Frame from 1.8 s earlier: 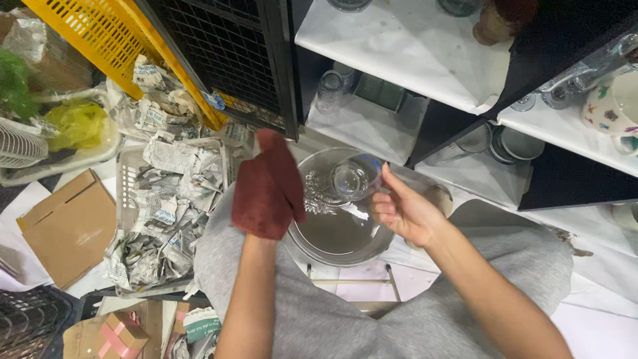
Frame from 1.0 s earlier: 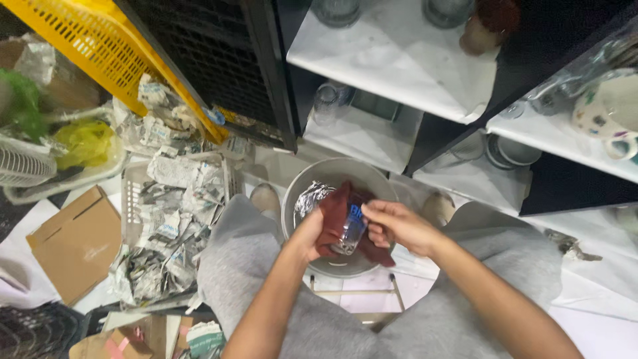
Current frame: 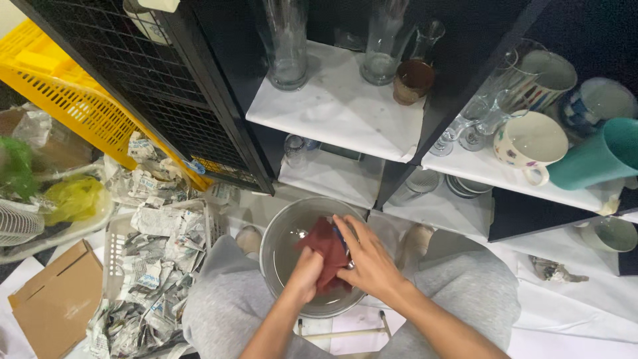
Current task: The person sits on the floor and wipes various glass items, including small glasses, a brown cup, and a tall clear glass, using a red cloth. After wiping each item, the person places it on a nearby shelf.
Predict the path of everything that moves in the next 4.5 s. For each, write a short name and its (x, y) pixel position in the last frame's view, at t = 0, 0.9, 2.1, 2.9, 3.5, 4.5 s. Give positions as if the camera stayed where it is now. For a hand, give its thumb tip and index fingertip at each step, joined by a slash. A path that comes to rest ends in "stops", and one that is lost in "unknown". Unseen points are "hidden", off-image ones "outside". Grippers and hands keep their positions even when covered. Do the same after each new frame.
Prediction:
dark red cloth: (324, 249) (318, 260) (307, 243) (319, 281) (331, 271) (326, 268)
small glass with blue print: (341, 244) (326, 235) (331, 239) (339, 264) (345, 267) (342, 256)
left hand: (324, 237)/(330, 229) (313, 252)/(318, 224) (309, 241)/(313, 233) (317, 255)/(329, 262) (333, 252)/(341, 248) (323, 241)/(336, 245)
right hand: (338, 275)/(338, 216) (349, 268)/(346, 259) (333, 269)/(331, 260) (355, 278)/(349, 274) (348, 264)/(347, 261) (353, 254)/(349, 248)

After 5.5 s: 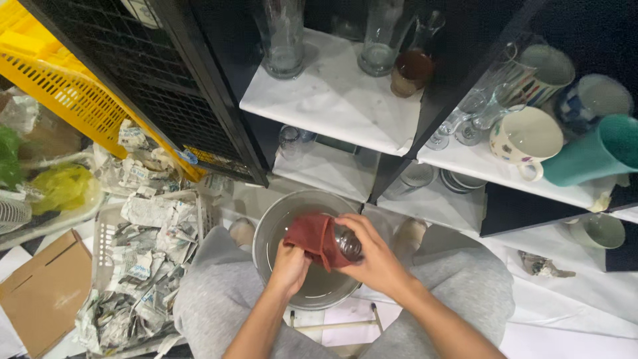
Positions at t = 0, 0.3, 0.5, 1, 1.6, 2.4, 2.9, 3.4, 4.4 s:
dark red cloth: (313, 238) (325, 259) (325, 275) (320, 252) (329, 245) (327, 240) (311, 224) (315, 224) (321, 231)
small glass with blue print: (340, 242) (337, 240) (337, 250) (331, 232) (344, 240) (341, 238) (346, 250) (343, 219) (352, 69)
left hand: (306, 232)/(316, 229) (326, 255)/(329, 240) (331, 273)/(339, 255) (332, 250)/(333, 235) (317, 226)/(328, 220) (312, 216)/(331, 218) (318, 215)/(322, 216) (307, 216)/(317, 206) (339, 259)/(333, 219)
right hand: (334, 267)/(340, 220) (335, 273)/(340, 222) (346, 267)/(337, 230) (342, 241)/(343, 220) (348, 236)/(347, 224) (342, 239)/(346, 223) (352, 249)/(349, 229) (342, 241)/(361, 218) (334, 106)/(384, 59)

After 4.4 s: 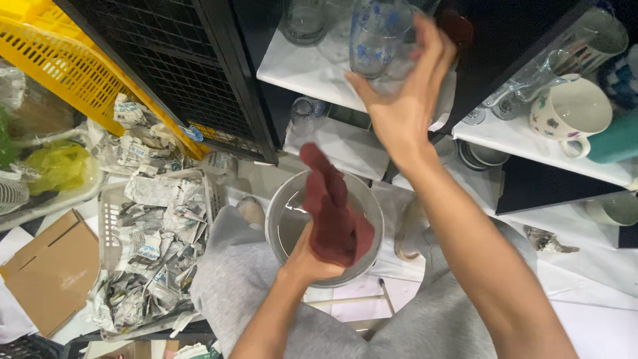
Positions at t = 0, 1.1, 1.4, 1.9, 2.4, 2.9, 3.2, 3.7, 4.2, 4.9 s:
dark red cloth: (334, 214) (292, 212) (293, 212) (302, 206) (321, 218) (327, 219) (329, 223) (324, 214) (327, 219) (326, 246)
small glass with blue print: (377, 38) (376, 8) (376, 8) hidden hidden hidden hidden hidden hidden hidden
tall clear glass: (304, 20) (300, 18) (297, 26) (338, 169) (331, 247) (350, 193) (341, 191) (361, 221) (370, 218) (375, 221)
left hand: (353, 244)/(347, 203) (307, 205)/(306, 205) (296, 197)/(301, 199) (298, 185)/(310, 188) (345, 207)/(348, 202) (335, 201)/(340, 200) (334, 207)/(340, 203) (334, 209)/(328, 201) (327, 197)/(344, 204) (331, 230)/(365, 224)
right hand: (354, 80)/(416, 26) (289, 7)/outside (277, 14)/outside (320, 207)/(332, 162) (337, 252)/(346, 211) (352, 226)/(369, 184) (354, 233)/(372, 182) (368, 248)/(372, 197) (372, 234)/(391, 190) (400, 229)/(411, 192)

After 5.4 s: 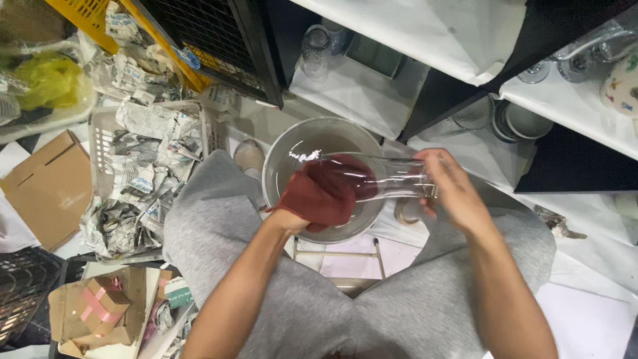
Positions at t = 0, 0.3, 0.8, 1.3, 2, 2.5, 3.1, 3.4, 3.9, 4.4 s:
dark red cloth: (322, 193) (318, 198) (301, 167) (348, 215) (343, 233) (347, 213) (339, 185) (319, 173) (292, 152) (312, 155)
tall clear glass: (374, 178) (376, 180) (351, 188) (371, 199) (363, 197) (362, 189) (339, 157) (339, 169) (336, 196) (344, 185)
left hand: (348, 186)/(372, 177) (336, 188)/(351, 171) (310, 161)/(319, 162) (362, 225)/(365, 196) (352, 197)/(365, 199) (353, 202)/(358, 175) (308, 154)/(335, 154) (322, 166)/(325, 155) (283, 136)/(286, 132) (312, 147)/(307, 137)
right hand: (430, 158)/(414, 152) (407, 188)/(421, 156) (369, 224)/(378, 198) (372, 194)/(379, 179) (401, 143)/(361, 160) (403, 155)/(396, 150) (369, 183)/(383, 164) (341, 225)/(360, 170) (365, 211)/(325, 212) (337, 212)/(365, 159)

